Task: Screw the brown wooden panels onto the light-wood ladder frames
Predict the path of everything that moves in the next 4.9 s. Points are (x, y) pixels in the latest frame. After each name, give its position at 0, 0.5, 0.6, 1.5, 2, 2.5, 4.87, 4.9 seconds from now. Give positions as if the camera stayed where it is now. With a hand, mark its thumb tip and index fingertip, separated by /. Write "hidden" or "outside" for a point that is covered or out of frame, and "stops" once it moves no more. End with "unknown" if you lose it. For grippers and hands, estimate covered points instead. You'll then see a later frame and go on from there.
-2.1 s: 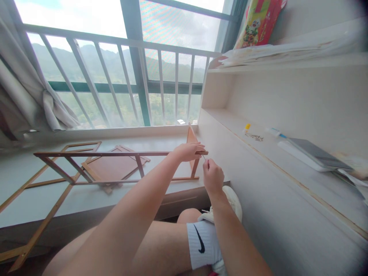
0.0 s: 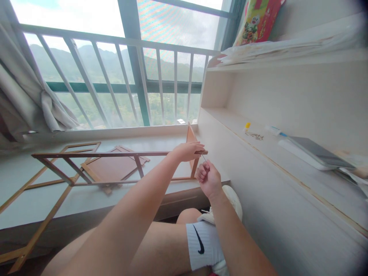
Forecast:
small screwdriver: (205, 159) (205, 160) (204, 160) (204, 160) (205, 161) (205, 159) (225, 202) (221, 193)
wooden ladder frame: (138, 165) (138, 165) (138, 165) (138, 165) (137, 166) (137, 166) (135, 175) (135, 175)
brown wooden panel: (191, 137) (191, 137) (191, 137) (191, 137) (191, 137) (190, 136) (199, 150) (199, 150)
right hand: (206, 160)/(208, 169) (205, 161)/(206, 171) (205, 161)/(206, 171) (207, 161)/(205, 172) (208, 161)/(206, 173) (207, 160)/(205, 168) (230, 207)/(227, 215) (225, 197)/(223, 205)

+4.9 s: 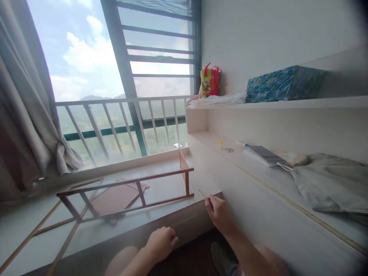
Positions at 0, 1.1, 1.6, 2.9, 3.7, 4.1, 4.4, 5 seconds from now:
small screwdriver: (204, 195) (194, 173) (192, 173) stops
wooden ladder frame: (141, 192) (147, 184) stops
left hand: (177, 223)/(174, 233) (196, 160)/(191, 164) stops
right hand: (205, 197)/(206, 205) (195, 174)/(197, 181) (193, 174)/(195, 181) (192, 174)/(193, 183) (192, 175)/(194, 182) (193, 175)/(194, 182) (193, 174)/(195, 181) (194, 171)/(193, 182)

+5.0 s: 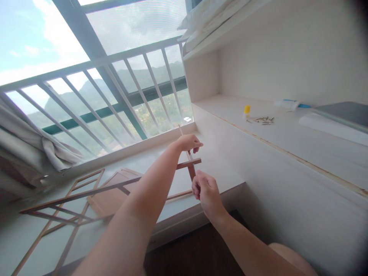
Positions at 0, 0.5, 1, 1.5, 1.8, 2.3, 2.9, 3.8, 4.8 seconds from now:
right hand: (199, 171)/(198, 191) (197, 174)/(199, 192) (197, 173)/(202, 186) (198, 174)/(202, 185) (198, 174)/(202, 185) (199, 171)/(198, 190) (197, 172)/(201, 185) (195, 175)/(198, 186) (200, 170)/(198, 190)

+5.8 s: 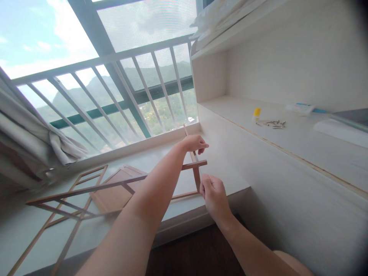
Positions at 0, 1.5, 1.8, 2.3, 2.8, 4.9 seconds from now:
small screwdriver: (202, 175) (199, 172) (200, 173) (200, 173) (200, 172) (213, 170)
wooden ladder frame: (133, 192) (133, 191) (133, 191) (133, 191) (134, 191) (157, 208)
brown wooden panel: (193, 155) (193, 154) (193, 155) (193, 155) (194, 154) (207, 158)
right hand: (203, 175)/(205, 192) (201, 176)/(202, 194) (202, 177)/(202, 189) (203, 177)/(204, 187) (202, 176)/(203, 185) (213, 167)/(216, 183)

